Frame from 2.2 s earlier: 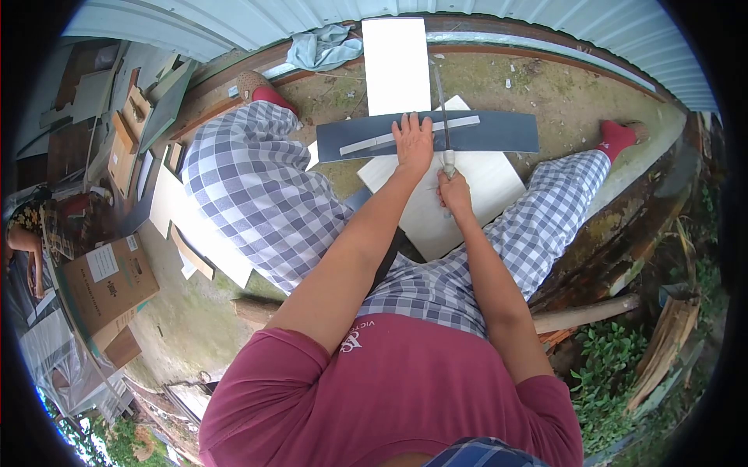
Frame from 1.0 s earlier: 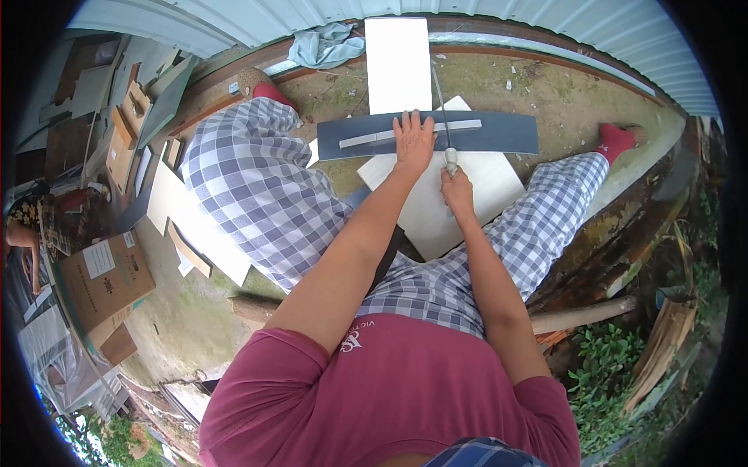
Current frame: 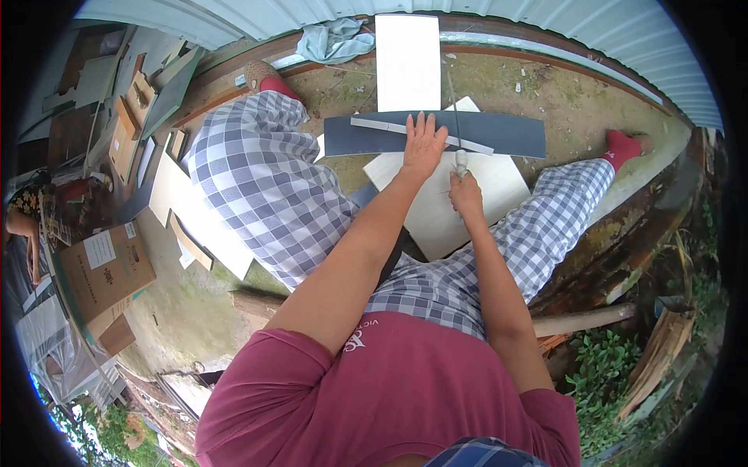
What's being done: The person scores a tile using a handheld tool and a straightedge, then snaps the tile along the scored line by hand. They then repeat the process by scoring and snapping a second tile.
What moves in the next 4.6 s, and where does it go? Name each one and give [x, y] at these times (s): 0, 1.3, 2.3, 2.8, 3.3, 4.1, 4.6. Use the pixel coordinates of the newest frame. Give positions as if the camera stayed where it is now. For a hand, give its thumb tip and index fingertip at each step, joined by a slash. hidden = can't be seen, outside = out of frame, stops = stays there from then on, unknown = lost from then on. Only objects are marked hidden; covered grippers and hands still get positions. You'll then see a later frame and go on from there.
hand saw blade with cloth-wrapped handle: [459, 142] [461, 131] [459, 146] [457, 152] [460, 158] [452, 165] [473, 143]
long narrow grey strip: [422, 134] [424, 132] [418, 131] [414, 126] [406, 135] [414, 134] [402, 146]
left hand: [445, 142]/[441, 130] [448, 138]/[445, 121] [443, 131]/[438, 115] [441, 132]/[435, 119] [459, 135]/[453, 115] [419, 139]/[417, 128] [416, 143]/[413, 138]
right hand: [452, 171]/[455, 176] [452, 156]/[457, 161] [455, 172]/[459, 178] [447, 179]/[448, 185] [447, 175]/[446, 178] [443, 193]/[449, 203] [453, 170]/[451, 174]

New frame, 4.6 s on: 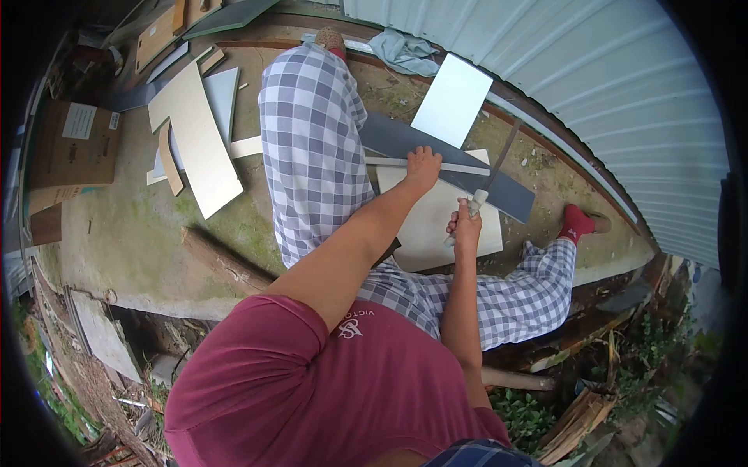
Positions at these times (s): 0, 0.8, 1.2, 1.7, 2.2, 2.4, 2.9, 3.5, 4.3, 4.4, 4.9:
hand saw blade with cloth-wrapped handle: [486, 187] [494, 187] [493, 188] [501, 188] [510, 194] [510, 195] [529, 220] [464, 207] [482, 246] [482, 232] [471, 198]
long narrow grey strip: [423, 165] [418, 191] stops
thick white rectangular tile with green edges: [452, 100] [448, 103] [452, 102] [479, 109] [524, 156] [526, 169] [523, 172] [469, 166] [472, 160] [476, 149] [497, 150]
left hand: [436, 168]/[434, 163] [448, 84]/[433, 85] [450, 84]/[446, 88] [482, 84]/[474, 75] [517, 138]/[511, 123] [513, 151]/[509, 132] [513, 166]/[510, 144] [447, 156]/[438, 135] [466, 154]/[454, 141] [470, 147]/[457, 134] [493, 141]/[480, 122]
right hand: [462, 201]/[457, 204] [478, 197]/[470, 198] [474, 195]/[467, 195] [482, 197]/[474, 196] [491, 201]/[483, 200] [493, 209]/[486, 208] [519, 242]/[515, 241] [459, 223]/[456, 226] [464, 241]/[457, 242] [463, 230]/[454, 232] [459, 210]/[454, 213]

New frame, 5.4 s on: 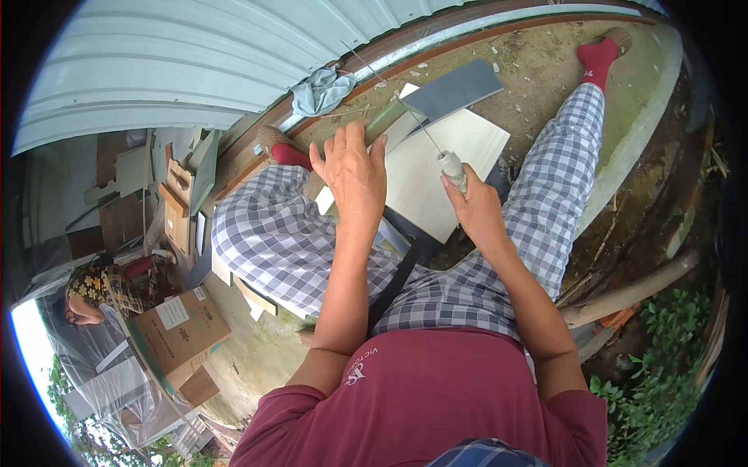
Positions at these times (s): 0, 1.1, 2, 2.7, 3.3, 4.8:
hand saw blade with cloth-wrapped handle: [438, 151] [446, 157] [448, 158] [411, 170] [378, 150] [419, 167]
thick white rectangular tile with green edges: [392, 126] [358, 129] [362, 128] [339, 139] [333, 140] [339, 145]
left hand: [378, 140]/[362, 125] [339, 141]/[321, 135] [345, 135]/[321, 135] [299, 129]/[309, 122] [281, 140]/[301, 125] [311, 141]/[320, 133]
right hand: [444, 181]/[453, 176] [447, 177]/[456, 172] [451, 178]/[459, 177] [419, 193]/[429, 191] [417, 156]/[411, 139] [420, 194]/[429, 195]

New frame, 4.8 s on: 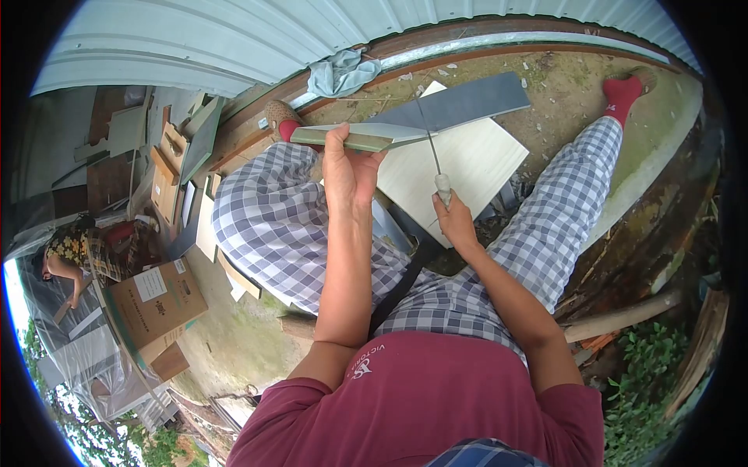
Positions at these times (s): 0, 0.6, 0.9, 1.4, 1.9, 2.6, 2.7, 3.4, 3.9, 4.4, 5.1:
hand saw blade with cloth-wrapped handle: [438, 169] [477, 153] [492, 151] [478, 158] [579, 139] [432, 51] [390, 45] [405, 149] [411, 155] [450, 125] [466, 134]
thick white rectangular tile with green edges: [372, 135] [412, 121] [434, 128] [400, 129] [407, 117] [409, 147] [396, 139] [363, 141] [351, 138] [369, 139] [427, 136]
left hand: [344, 126]/[350, 119] [352, 136]/[353, 119] [362, 125]/[366, 115] [334, 129]/[334, 119] [368, 113]/[352, 91] [366, 137]/[361, 107] [352, 128]/[344, 95] [340, 147]/[347, 145] [321, 146]/[331, 142] [309, 147]/[326, 144] [385, 156]/[397, 165]
right hand: [436, 198]/[443, 199] [462, 177]/[464, 185] [469, 174]/[466, 184] [459, 183]/[456, 189] [539, 151]/[532, 147] [406, 70]/[401, 67] [376, 75]/[369, 74] [407, 177]/[415, 175] [422, 181]/[431, 176] [442, 154]/[444, 159] [464, 158]/[468, 151]

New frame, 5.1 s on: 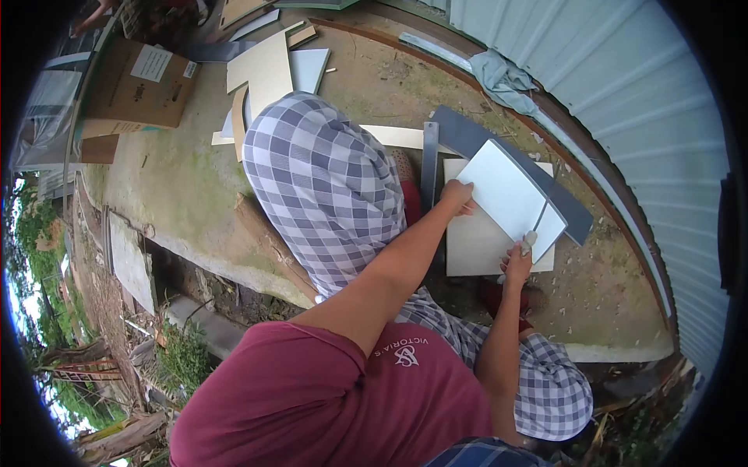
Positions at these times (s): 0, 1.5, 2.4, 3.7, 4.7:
hand saw blade with cloth-wrapped handle: [535, 229] [515, 223] [536, 231] [511, 221] [505, 218]
long narrow grey strip: [429, 175] [488, 167] [513, 188] stops
left hand: [471, 177]/[468, 190] [500, 137]/[490, 131] [489, 191]/[490, 171] [495, 184]/[502, 167] [495, 186]/[502, 168]
right hand: [518, 242]/[522, 239] [503, 242]/[503, 246] [519, 242]/[518, 247] [502, 241]/[505, 247] [494, 239]/[498, 244]

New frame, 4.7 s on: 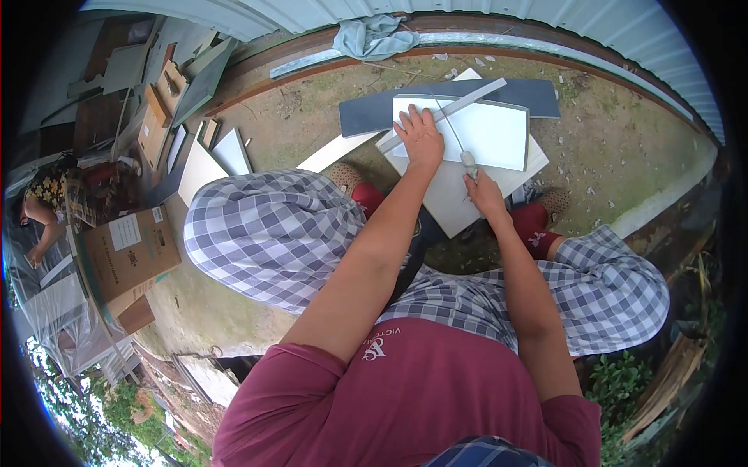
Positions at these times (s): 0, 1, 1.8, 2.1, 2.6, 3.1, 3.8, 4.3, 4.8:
hand saw blade with cloth-wrapped handle: [462, 149] [459, 142] [458, 141] [450, 131] [455, 140] [456, 139] [455, 140] [453, 140] [458, 145]

